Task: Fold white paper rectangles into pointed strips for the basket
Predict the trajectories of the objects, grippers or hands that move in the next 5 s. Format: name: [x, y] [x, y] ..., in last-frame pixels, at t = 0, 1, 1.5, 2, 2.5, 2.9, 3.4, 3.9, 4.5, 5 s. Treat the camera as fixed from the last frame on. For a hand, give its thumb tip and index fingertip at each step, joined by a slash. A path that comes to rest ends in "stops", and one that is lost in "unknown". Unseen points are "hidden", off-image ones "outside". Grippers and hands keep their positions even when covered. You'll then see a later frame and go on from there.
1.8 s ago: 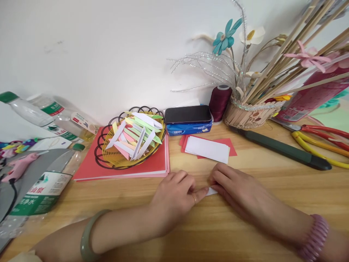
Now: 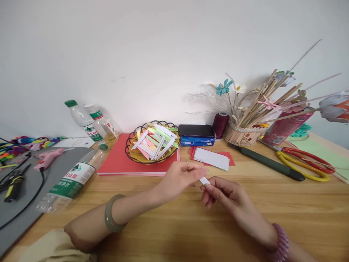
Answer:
folded white paper strip: [204, 181] [207, 193] [208, 199] [206, 196] [199, 195] [205, 198] [201, 190] [183, 141] [147, 149] [147, 149]
left hand: [204, 167]/[207, 177] [204, 213]/[191, 203] [200, 205]/[189, 198] [196, 202]/[182, 196] [197, 199]/[184, 196] [198, 201]/[190, 198] [187, 187]/[184, 191] [165, 151]/[158, 157] [193, 184]/[188, 183] [203, 204]/[197, 203]
right hand: [204, 185]/[205, 201] [200, 204]/[210, 219] [214, 198]/[224, 215] [219, 196]/[225, 211] [207, 202]/[199, 196] [210, 200]/[219, 209] [218, 193]/[223, 206] [235, 180]/[243, 196] [223, 167]/[215, 160] [222, 166]/[219, 169]

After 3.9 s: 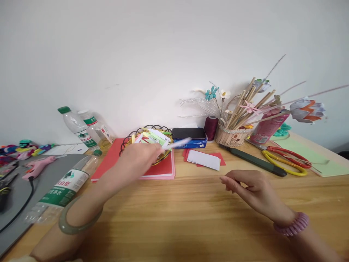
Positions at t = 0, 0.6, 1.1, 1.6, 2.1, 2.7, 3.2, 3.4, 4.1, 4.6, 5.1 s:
folded white paper strip: [176, 144] [141, 153] stops
white paper rectangle: [204, 160] [201, 159] [204, 159] [202, 194] [208, 203] [208, 204] [207, 205] [207, 205] [208, 204] [210, 204] [210, 202]
left hand: [158, 153]/[152, 160] [185, 185]/[181, 184] [196, 203]/[190, 203] [196, 203]/[195, 204] [196, 207]/[197, 212] [192, 202]/[193, 207] [193, 206]/[193, 203] [191, 206]/[192, 204] [190, 204]/[190, 205] [190, 205]/[202, 205] [192, 211]/[204, 206]
right hand: [223, 178]/[231, 192] [214, 167]/[207, 160] [213, 166]/[211, 169] [218, 204]/[209, 204] [226, 205]/[226, 211] [223, 200]/[230, 209] [224, 201]/[230, 209] [224, 199]/[229, 207] [225, 199]/[229, 205] [224, 199]/[229, 205] [218, 234]/[209, 205]

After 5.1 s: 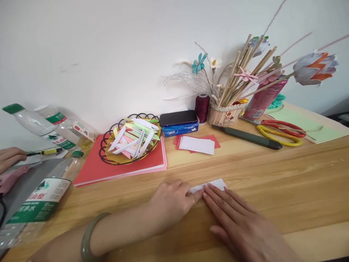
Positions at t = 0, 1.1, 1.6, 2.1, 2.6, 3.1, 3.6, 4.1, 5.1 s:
white paper rectangle: [207, 188] [212, 187] [206, 190] [206, 190] [205, 191] [205, 180] [203, 193] [214, 189] [208, 188]
left hand: [188, 200]/[201, 192] [206, 204]/[213, 192] [181, 205]/[187, 200] [180, 208]/[188, 199] [181, 205]/[186, 200] [182, 203]/[194, 205] [205, 193]/[208, 200] [202, 195]/[207, 185] [193, 209]/[195, 207]
right hand: [216, 220]/[206, 193] [230, 218]/[220, 192] [241, 219]/[233, 187] [212, 232]/[199, 201] [240, 211]/[226, 188] [223, 190]/[219, 192] [226, 220]/[204, 207] [214, 209]/[210, 210] [208, 200]/[210, 209]

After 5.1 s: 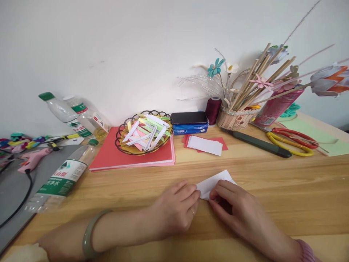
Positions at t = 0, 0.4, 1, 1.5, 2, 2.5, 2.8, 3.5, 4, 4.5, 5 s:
white paper rectangle: [214, 185] [212, 185] [214, 184] [214, 185] [217, 185] [217, 186] [213, 186] [216, 204] [226, 227] [220, 215] [218, 218]
left hand: [199, 201]/[200, 201] [199, 201]/[199, 202] [203, 202]/[202, 200] [202, 203]/[201, 200] [203, 202]/[203, 197] [199, 204]/[203, 196] [196, 200]/[200, 196] [203, 208]/[207, 201] [197, 203]/[205, 197] [196, 195]/[202, 191] [198, 197]/[203, 190]
right hand: [213, 196]/[214, 204] [214, 195]/[215, 203] [213, 195]/[216, 204] [213, 195]/[214, 201] [235, 220]/[210, 201] [243, 226]/[215, 205] [248, 229]/[219, 205] [225, 229]/[212, 222] [219, 195]/[222, 200] [216, 185]/[215, 190] [222, 198]/[210, 196]

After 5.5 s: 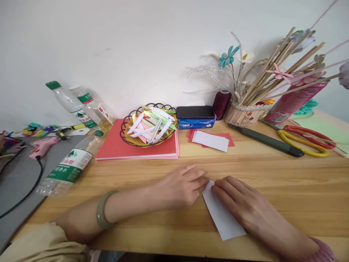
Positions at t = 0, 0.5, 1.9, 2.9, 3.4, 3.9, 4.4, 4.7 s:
white paper rectangle: [222, 212] [223, 212] [223, 212] [225, 213] [225, 206] [225, 209] [220, 194] [218, 188]
left hand: [201, 191]/[206, 186] [200, 191]/[210, 188] [199, 190]/[212, 189] [204, 192]/[212, 187] [205, 193]/[213, 186] [207, 193]/[215, 186] [203, 184]/[214, 178] [208, 202]/[210, 197]
right hand: [224, 196]/[214, 194] [226, 194]/[213, 188] [230, 196]/[216, 193] [235, 196]/[221, 193] [226, 195]/[221, 196] [225, 198]/[212, 190] [237, 208]/[225, 207] [227, 206]/[218, 203]

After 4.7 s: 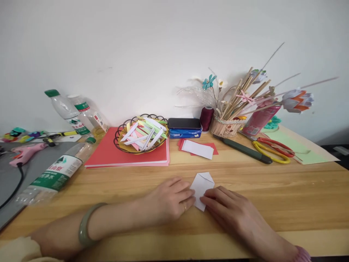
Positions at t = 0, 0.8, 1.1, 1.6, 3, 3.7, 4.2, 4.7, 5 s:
white paper rectangle: [201, 191] [198, 189] [198, 189] [198, 188] [201, 208] [199, 211] stops
left hand: [192, 204]/[195, 201] [189, 213]/[190, 210] [190, 211]/[188, 214] [194, 210]/[192, 209] [184, 198]/[191, 196] stops
right hand: [208, 207]/[201, 206] [203, 196]/[206, 204] [204, 196]/[207, 205] [204, 196]/[207, 204] [203, 189]/[207, 195] [204, 194]/[197, 194] [204, 198]/[196, 195] stops

